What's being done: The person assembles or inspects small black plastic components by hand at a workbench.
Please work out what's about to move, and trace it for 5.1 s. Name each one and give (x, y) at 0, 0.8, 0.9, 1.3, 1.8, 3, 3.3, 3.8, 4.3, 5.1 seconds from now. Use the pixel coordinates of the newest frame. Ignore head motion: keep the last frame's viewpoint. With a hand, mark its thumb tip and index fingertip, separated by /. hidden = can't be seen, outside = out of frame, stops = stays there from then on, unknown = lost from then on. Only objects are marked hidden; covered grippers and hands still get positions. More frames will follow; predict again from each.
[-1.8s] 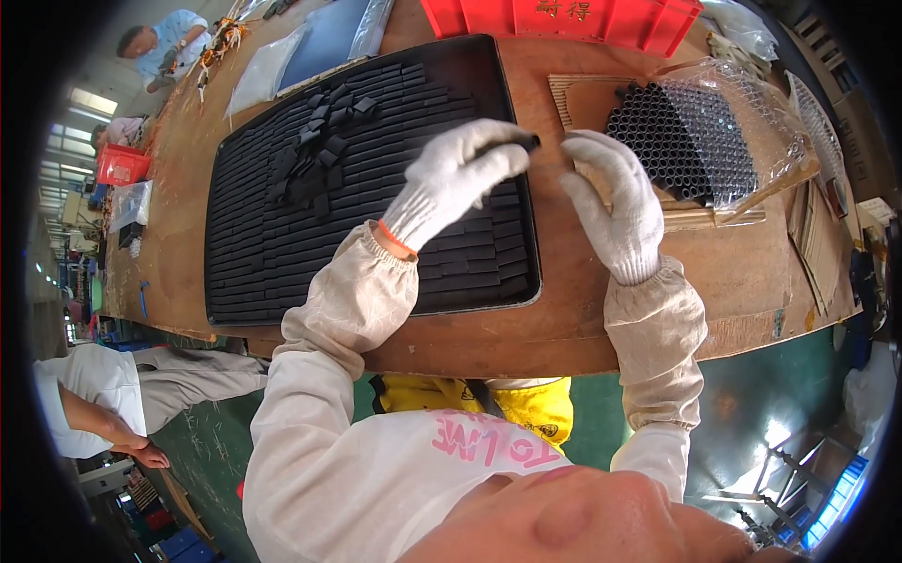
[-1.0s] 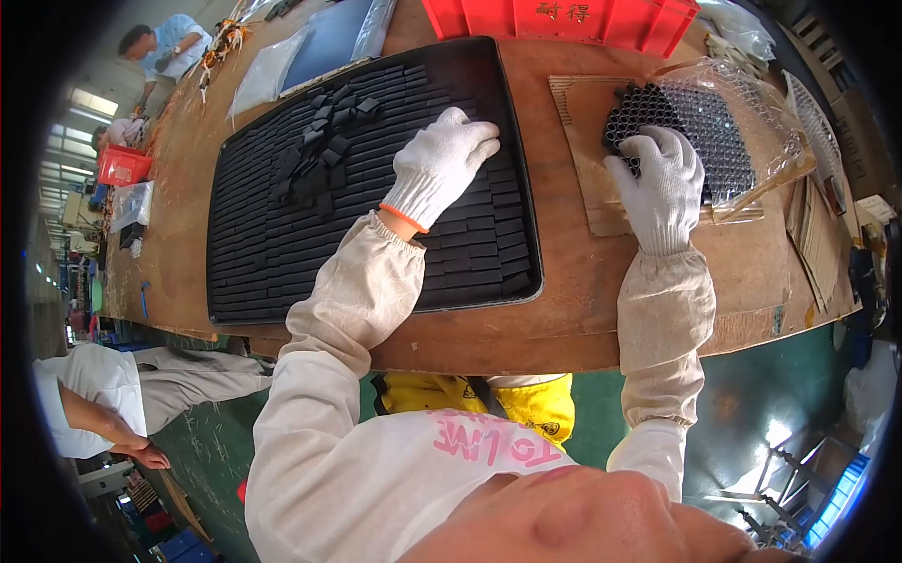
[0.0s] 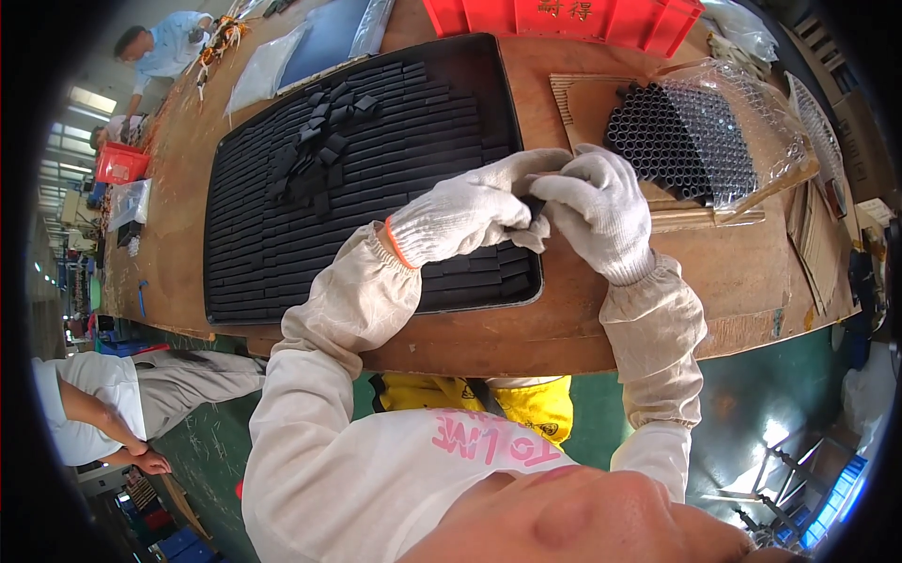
small black plastic sleeve: (533, 201) (553, 178) (555, 182) (553, 177) (548, 180) hidden hidden hidden hidden hidden
small black plastic sleeve: hidden hidden hidden hidden hidden (495, 142) (512, 148) (522, 165) (551, 186) (568, 182)
left hand: (525, 210)/(561, 165) (540, 189)/(539, 178) (542, 192)/(541, 182) (540, 187)/(546, 179) (550, 199)/(547, 178) (498, 154)/(523, 118) (502, 146)/(526, 121) (506, 143)/(520, 136) (539, 193)/(554, 178) (554, 194)/(561, 185)
right hand: (553, 203)/(541, 184) (581, 175)/(588, 153) (579, 178)/(583, 157) (561, 189)/(570, 163) (557, 189)/(565, 166) (623, 156)/(632, 146) (617, 169)/(635, 157) (603, 157)/(623, 157) (572, 191)/(560, 171) (575, 184)/(578, 170)

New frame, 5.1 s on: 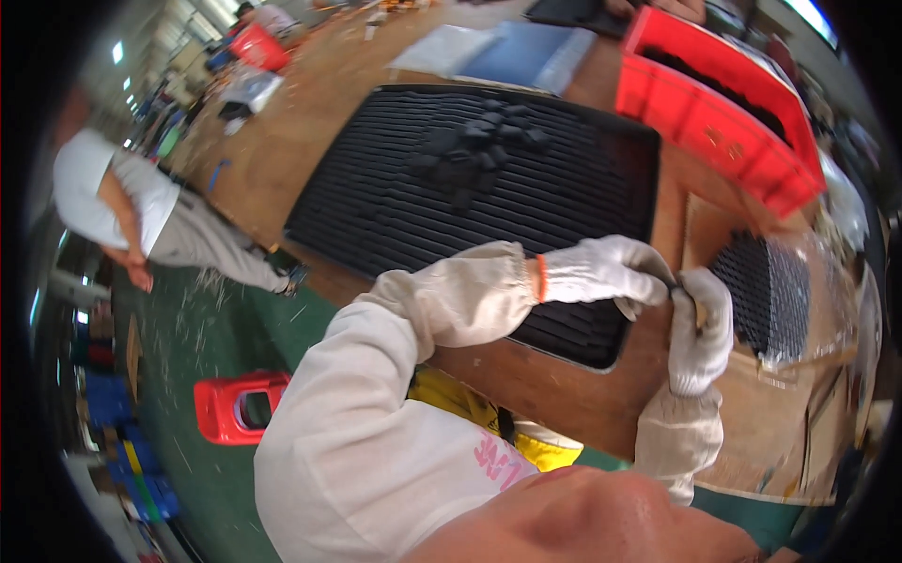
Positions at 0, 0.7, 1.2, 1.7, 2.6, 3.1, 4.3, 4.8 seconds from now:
small black plastic sleeve: (672, 287) (677, 242) hidden hidden hidden hidden hidden hidden
left hand: (659, 292)/(663, 286) (666, 254)/(669, 241) (669, 222)/(661, 207) (643, 195)/(639, 185) (584, 174)/(597, 141) (506, 131)/(503, 118) (467, 107)/(481, 113) (441, 96)/(482, 100)
right hand: (676, 291)/(685, 281) (700, 283)/(708, 267) (716, 290)/(724, 272) (709, 287)/(719, 271) unknown

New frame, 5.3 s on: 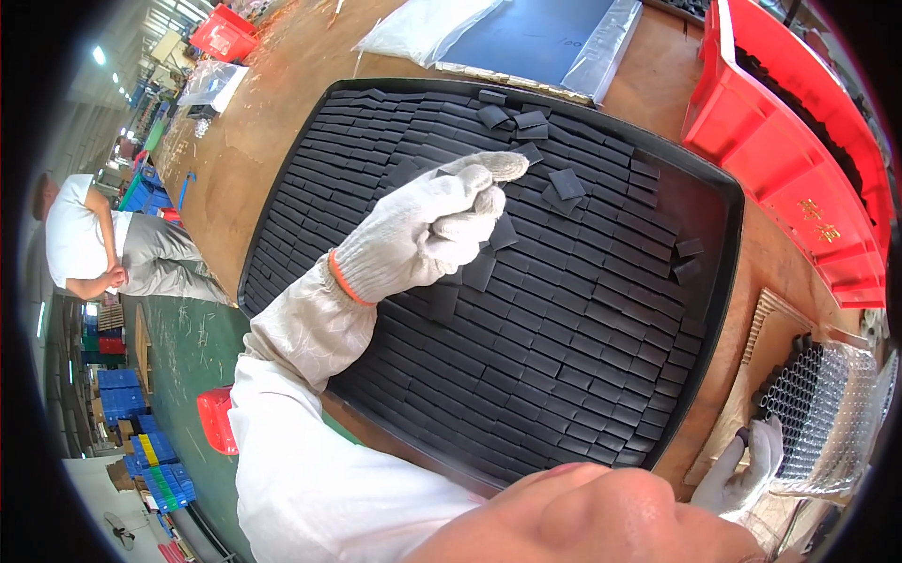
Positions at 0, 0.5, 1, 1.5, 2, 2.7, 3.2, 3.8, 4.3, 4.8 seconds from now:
small black plastic sleeve: hidden hidden (673, 468) (667, 440) (668, 439) (669, 430) (672, 424) hidden hidden hidden
left hand: (473, 180)/(514, 171) (582, 352)/(632, 314) (672, 469)/(689, 431) (660, 463)/(667, 418) (656, 465)/(669, 412) (655, 447)/(662, 413) (656, 435)/(661, 406) (695, 306)/(704, 271) (692, 205)/(703, 196) (681, 244)/(685, 239)
right hand: (744, 442)/(758, 428) (722, 444)/(736, 445) (666, 457)/(682, 446) (675, 447)/(680, 432) (677, 441)/(685, 443) (679, 442)/(703, 428) (663, 433)/(685, 434) (785, 403)/(798, 399) (764, 379)/(775, 379) (766, 381)/(777, 381)

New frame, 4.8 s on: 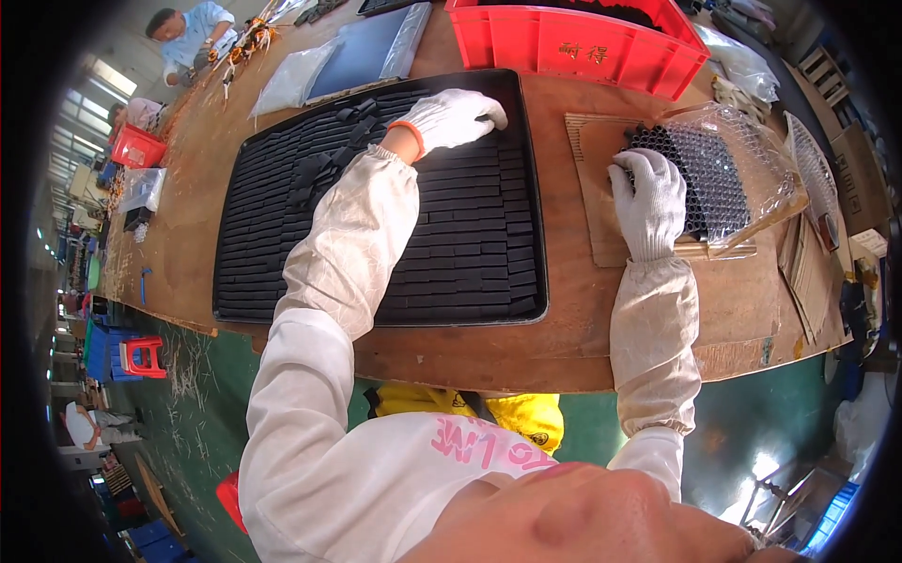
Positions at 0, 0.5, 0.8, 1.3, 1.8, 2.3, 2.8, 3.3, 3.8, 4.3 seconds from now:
small black plastic sleeve: hidden hidden (536, 196) (539, 201) (537, 211) (556, 204) (544, 212) (542, 206) stops
left hand: (490, 123)/(497, 123) (513, 178)/(534, 157) (523, 198)/(541, 179) (533, 208)/(543, 200) (515, 192)/(530, 203) (520, 196)/(547, 204) (539, 222)/(544, 214) (536, 218)/(541, 213) (530, 202)/(538, 206) (532, 208)/(536, 203)
right hand: (616, 167)/(623, 160) (614, 178)/(622, 170) (566, 202)/(561, 185) (562, 214)/(546, 192) (567, 211)/(556, 188) (568, 211)/(559, 191) (567, 217)/(549, 194) (557, 204)/(557, 179) (546, 211)/(553, 190) (544, 213)/(552, 196)

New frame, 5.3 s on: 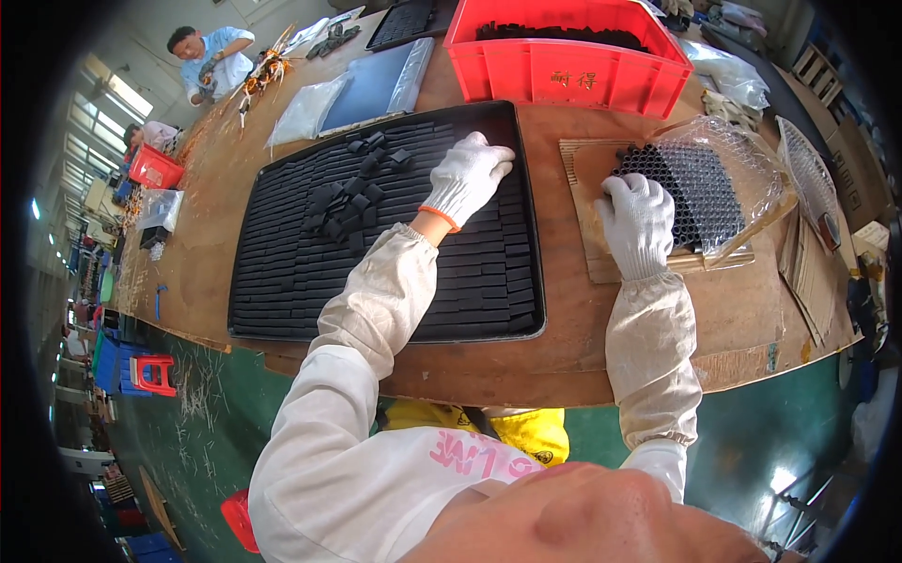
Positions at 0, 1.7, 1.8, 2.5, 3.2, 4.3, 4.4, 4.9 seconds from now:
small black plastic sleeve: hidden (543, 217) (545, 216) (531, 211) (549, 218) (542, 213) (543, 211) (492, 140)
left hand: (506, 166)/(506, 157) (544, 230)/(539, 220) (544, 228)/(539, 223) (538, 221)/(538, 222) (536, 223)/(546, 224) (527, 215)/(538, 214) (528, 213)/(539, 215) (488, 151)/(486, 135)
right hand: (606, 199)/(611, 187) (562, 223)/(556, 207) (564, 222)/(557, 206) (549, 228)/(549, 207) (560, 219)/(562, 201) (546, 223)/(554, 202) (546, 223)/(552, 204) (581, 193)/(585, 179)

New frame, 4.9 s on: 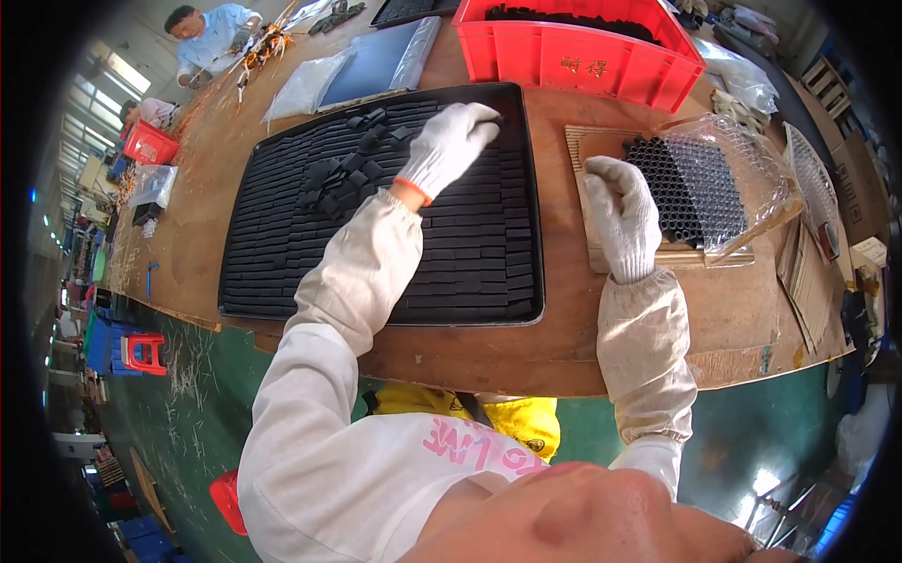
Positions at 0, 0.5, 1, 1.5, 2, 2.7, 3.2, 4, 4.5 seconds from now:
small dark ring: hidden hidden hidden (587, 188) (577, 191) (561, 196) hidden hidden hidden
left hand: (493, 131)/(492, 116) (496, 142)/(503, 117) (526, 204)/(552, 180) (528, 195)/(541, 195) (548, 220)/(543, 206) (538, 214)/(542, 207) (526, 194)/(533, 185) (442, 99)/(447, 96) (506, 153)/(530, 118)
right hand: (587, 181)/(591, 166) (634, 166)/(640, 156) (619, 188)/(622, 177) (580, 192)/(587, 174) (558, 212)/(552, 194) (561, 205)/(567, 194) (545, 213)/(552, 188) (543, 217)/(544, 193) (599, 182)/(603, 170)

